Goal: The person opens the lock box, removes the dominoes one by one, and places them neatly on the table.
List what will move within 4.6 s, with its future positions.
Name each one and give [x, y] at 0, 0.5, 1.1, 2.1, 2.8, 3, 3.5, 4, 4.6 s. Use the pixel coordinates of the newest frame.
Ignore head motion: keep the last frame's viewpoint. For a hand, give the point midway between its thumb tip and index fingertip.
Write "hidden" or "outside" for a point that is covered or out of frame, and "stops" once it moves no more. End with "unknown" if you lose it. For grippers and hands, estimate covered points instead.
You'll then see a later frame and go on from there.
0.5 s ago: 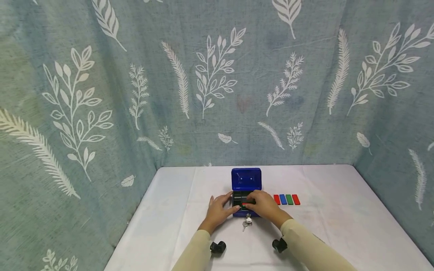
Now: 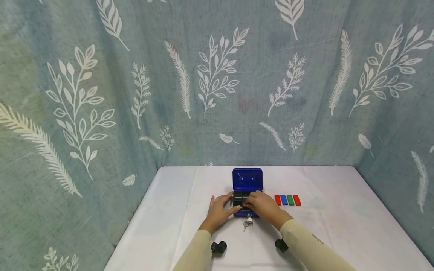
green domino: [246, 208] [248, 205] [247, 203] [249, 199] [249, 200] [250, 197] [253, 191] [254, 190] [257, 190]
right hand: [238, 205] [239, 202] [237, 200] [238, 196] [238, 193] [239, 190] [243, 184] [244, 184] [249, 185]

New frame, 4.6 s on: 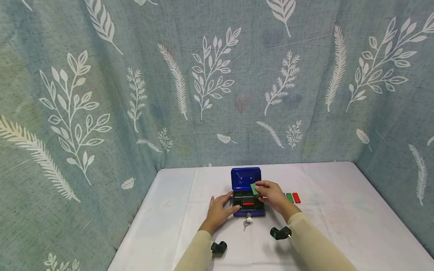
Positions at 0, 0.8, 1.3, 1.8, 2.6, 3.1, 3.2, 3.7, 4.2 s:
green domino: [255, 189] [264, 191] [271, 192] [280, 195] [294, 197] [297, 197] [298, 196] [303, 196] [303, 198]
right hand: [247, 184] [256, 187] [263, 187] [271, 190] [286, 192] [289, 192] [290, 192] [295, 193] [297, 194]

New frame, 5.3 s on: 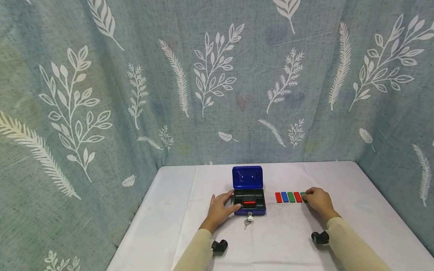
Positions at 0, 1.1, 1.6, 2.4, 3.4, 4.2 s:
right hand: [297, 196] [299, 197] [290, 195] [269, 194] [250, 195] [242, 198]

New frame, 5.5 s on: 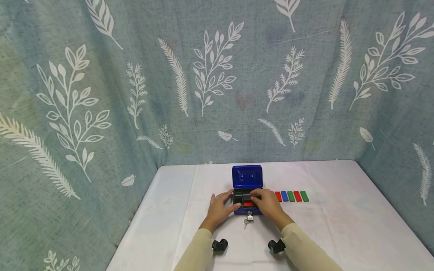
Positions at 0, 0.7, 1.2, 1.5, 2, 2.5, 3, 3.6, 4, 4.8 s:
right hand: [242, 196] [240, 203] [238, 202] [238, 202] [239, 205] [239, 207] [237, 207] [238, 208] [238, 205] [242, 206]

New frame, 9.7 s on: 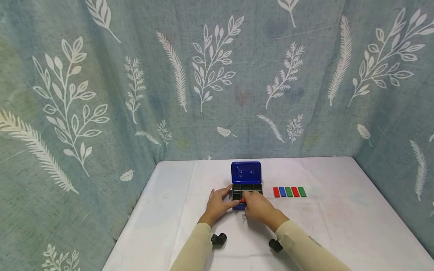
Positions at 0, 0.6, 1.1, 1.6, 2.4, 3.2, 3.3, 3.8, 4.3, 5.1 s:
red domino: [244, 200] [244, 200] [244, 201] [245, 201] [246, 199] [244, 195] [244, 195] [246, 193] [251, 192] [266, 192]
right hand: [237, 203] [239, 202] [237, 202] [236, 201] [236, 196] [236, 191] [236, 191] [237, 189] [242, 188] [257, 188]

